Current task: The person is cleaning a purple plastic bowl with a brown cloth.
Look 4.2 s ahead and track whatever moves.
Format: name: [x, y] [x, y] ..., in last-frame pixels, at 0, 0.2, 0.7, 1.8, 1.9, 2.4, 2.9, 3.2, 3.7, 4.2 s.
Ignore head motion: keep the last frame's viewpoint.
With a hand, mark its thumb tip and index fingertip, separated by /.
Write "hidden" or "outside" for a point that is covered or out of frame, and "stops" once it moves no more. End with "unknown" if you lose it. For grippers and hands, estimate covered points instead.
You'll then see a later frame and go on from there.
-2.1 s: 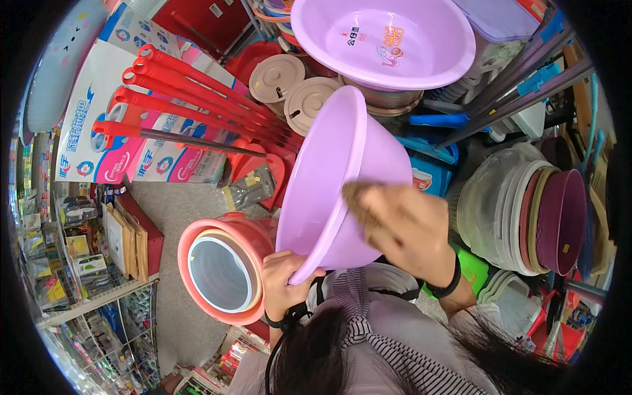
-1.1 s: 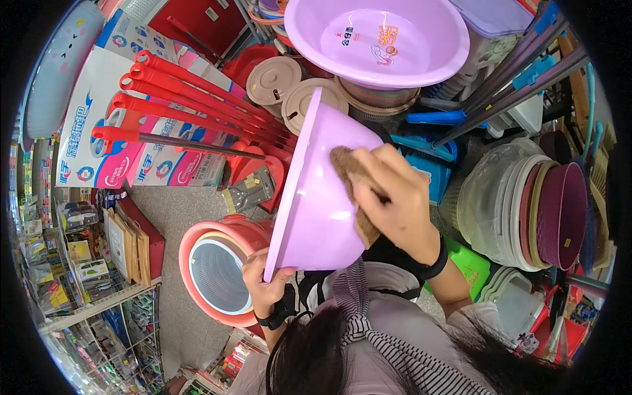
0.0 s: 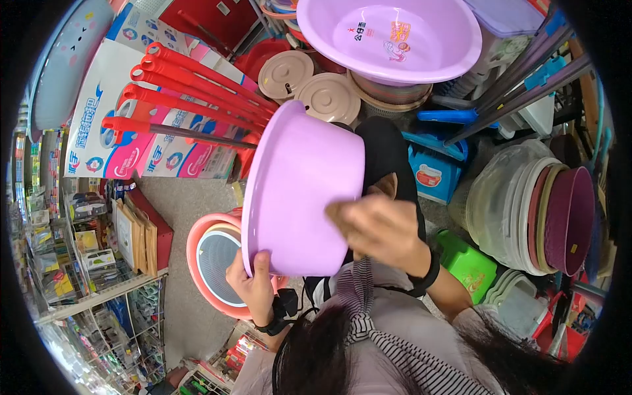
purple plastic bowl: [301, 193] [299, 188] [330, 168] [352, 172] [354, 164] [347, 169] [350, 173] [344, 185] [345, 172] [334, 182]
brown cloth: [346, 213] [379, 208] [353, 235] [347, 181] [340, 194] [395, 234] [409, 227] [400, 195] [416, 193] [371, 194]
left hand: [264, 248]/[262, 252] [253, 243]/[254, 249] [289, 257]/[286, 242] [284, 277]/[301, 224] [289, 280]/[303, 224] [270, 257]/[294, 214] [288, 263]/[291, 220] [325, 257]/[296, 228] [311, 254]/[287, 225] [310, 253]/[287, 226]
right hand: [350, 234]/[344, 223] [331, 264]/[317, 250] [359, 255]/[357, 228] [348, 188]/[345, 157] [338, 204]/[335, 171] [320, 275]/[295, 252] [349, 283]/[329, 266] [402, 157]/[407, 124] [340, 233]/[322, 212] [373, 186]/[368, 157]

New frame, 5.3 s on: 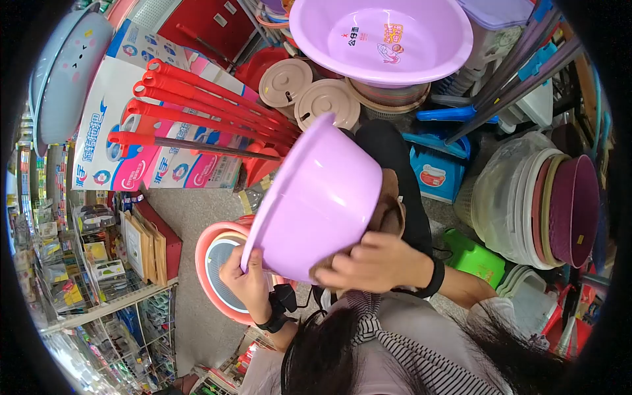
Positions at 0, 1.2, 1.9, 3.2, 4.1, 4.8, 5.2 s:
purple plastic bowl: [311, 202] [341, 185] [352, 171] [336, 184] [314, 184] [345, 177] [332, 183]
brown cloth: [383, 217] [384, 181] [412, 213] [400, 213] [385, 209] [346, 221] [393, 211]
left hand: [262, 246]/[256, 248] [289, 244]/[288, 246] [287, 241]/[285, 240] [274, 269]/[285, 239] [240, 253]/[264, 244] [301, 257]/[291, 249] [288, 260]/[276, 243]
right hand: [339, 277]/[320, 268] [370, 170]/[369, 150] [322, 255]/[307, 232] [330, 272]/[307, 254] [337, 270]/[314, 261] [362, 236]/[338, 214] [331, 264]/[305, 245]

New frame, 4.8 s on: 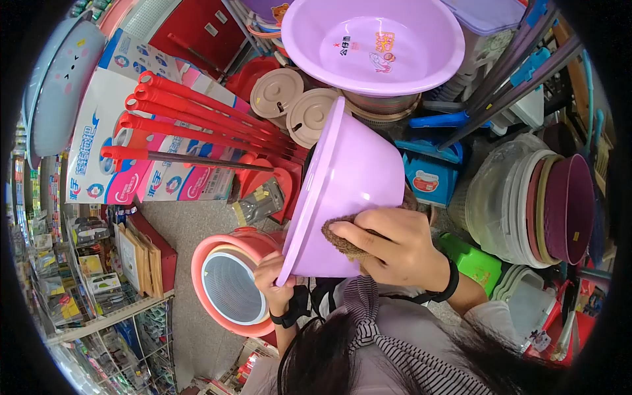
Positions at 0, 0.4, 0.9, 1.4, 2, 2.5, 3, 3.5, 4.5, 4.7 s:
purple plastic bowl: [341, 190] [328, 196] [341, 197] [335, 202] [339, 194] [328, 193] [310, 200] [331, 177] [341, 183] [339, 186]
brown cloth: [344, 235] [391, 224] [414, 220] [351, 234] [373, 218] [350, 249] [347, 227] [365, 211] [338, 249] [346, 254]
left hand: [300, 270]/[289, 263] [287, 274]/[274, 258] [302, 277]/[302, 267] [294, 284]/[291, 274] [314, 274]/[312, 259] [290, 261]/[283, 253] [271, 261]/[270, 256] [295, 257]/[293, 255] [308, 269]/[297, 259] [309, 271]/[299, 260]
right hand: [360, 249]/[336, 229] [330, 277]/[304, 261] [346, 247]/[338, 223] [360, 220]/[349, 197] [370, 200]/[374, 168] [337, 243]/[318, 222] [347, 243]/[330, 221] [364, 216]/[355, 191] [337, 224]/[341, 194] [340, 240]/[334, 211]

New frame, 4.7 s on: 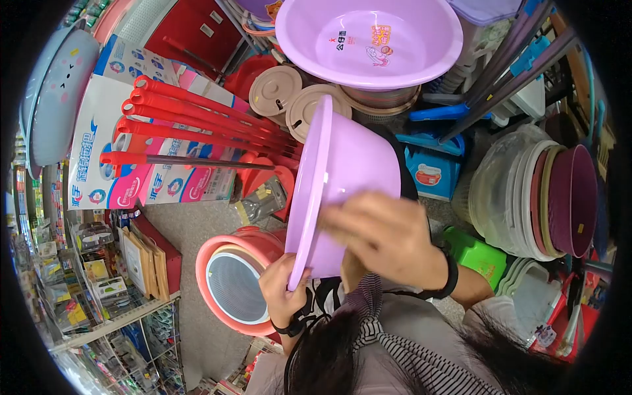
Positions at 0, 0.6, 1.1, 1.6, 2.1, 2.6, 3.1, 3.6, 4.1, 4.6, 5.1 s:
purple plastic bowl: [339, 183] [331, 187] [323, 201] [310, 205] [334, 186] [325, 202] [332, 166] [331, 165] [303, 176] [302, 187] [322, 197]
brown cloth: [346, 252] [350, 231] [359, 221] [336, 246] [371, 219] [323, 280] [404, 206] [390, 221] [345, 222] [373, 227] [361, 233]
left hand: [310, 269]/[300, 259] [300, 271]/[289, 263] [283, 273]/[272, 262] [268, 274]/[262, 278] [295, 259]/[288, 260] [293, 274]/[272, 262] [316, 281]/[304, 242] [303, 275]/[290, 244] [279, 275]/[276, 245] [255, 262]/[258, 244] [301, 274]/[298, 272]
right hand: [340, 238]/[332, 209] [345, 225]/[342, 194] [361, 226]/[353, 202] [349, 260]/[333, 237] [368, 220]/[372, 192] [337, 290]/[313, 273] [341, 270]/[313, 247] [330, 264]/[307, 245] [349, 217]/[339, 193] [346, 276]/[319, 264] [352, 207]/[349, 180]

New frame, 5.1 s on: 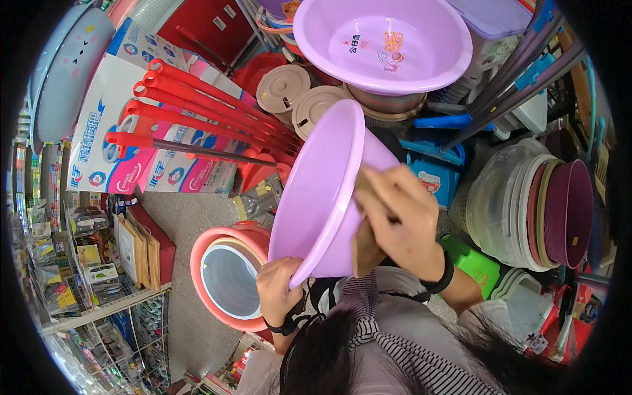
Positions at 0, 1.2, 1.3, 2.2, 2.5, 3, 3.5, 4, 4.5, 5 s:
purple plastic bowl: [328, 193] [339, 170] [333, 179] [317, 186] [313, 187] [334, 164] [314, 175] [343, 174] [334, 188] [323, 193]
brown cloth: [367, 227] [397, 221] [391, 231] [360, 197] [364, 224] [341, 220] [379, 215] [336, 254] [367, 224] [353, 212]
left hand: [301, 268]/[299, 265] [303, 265]/[298, 249] [299, 264]/[290, 244] [283, 256]/[280, 251] [274, 258]/[271, 254] [315, 258]/[311, 253] [289, 248]/[283, 234] [327, 266]/[310, 251] [320, 268]/[299, 254] [297, 266]/[279, 262]
right hand: [359, 201]/[360, 174] [341, 263]/[318, 236] [331, 275]/[306, 255] [367, 207]/[359, 181] [367, 219]/[354, 201] [358, 239]/[337, 208] [336, 265]/[322, 241] [348, 257]/[329, 236] [366, 195]/[354, 169] [361, 223]/[350, 198]

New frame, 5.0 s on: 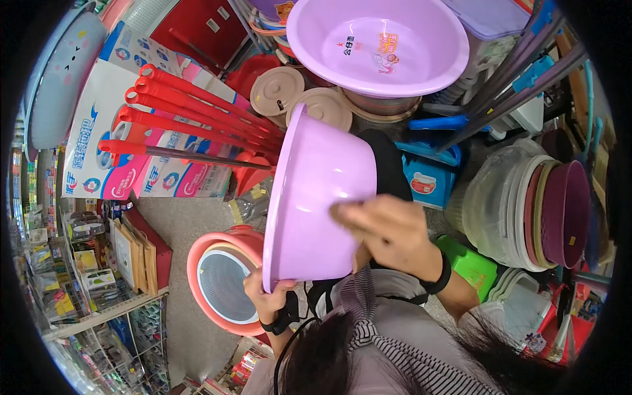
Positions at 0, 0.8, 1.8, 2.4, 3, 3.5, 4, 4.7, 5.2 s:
purple plastic bowl: [318, 199] [312, 214] [321, 177] [319, 189] [313, 199] [335, 188] [322, 194] [307, 196] [314, 205]
brown cloth: [350, 221] [347, 274] [389, 216] [315, 266] [349, 232] [356, 231] [371, 212] [374, 215] [378, 222]
left hand: [293, 273]/[276, 269] [287, 283]/[266, 266] [295, 269]/[288, 261] [269, 269]/[263, 255] [267, 269]/[267, 273] [303, 278]/[300, 273] [289, 272]/[283, 271] [256, 271]/[254, 264] [272, 281]/[258, 269]
right hand: [357, 231]/[346, 207] [361, 283]/[341, 270] [327, 260]/[306, 241] [332, 272]/[311, 258] [355, 250]/[345, 231] [362, 251]/[348, 235] [367, 209]/[357, 185] [346, 270]/[329, 254] [338, 263]/[320, 237]

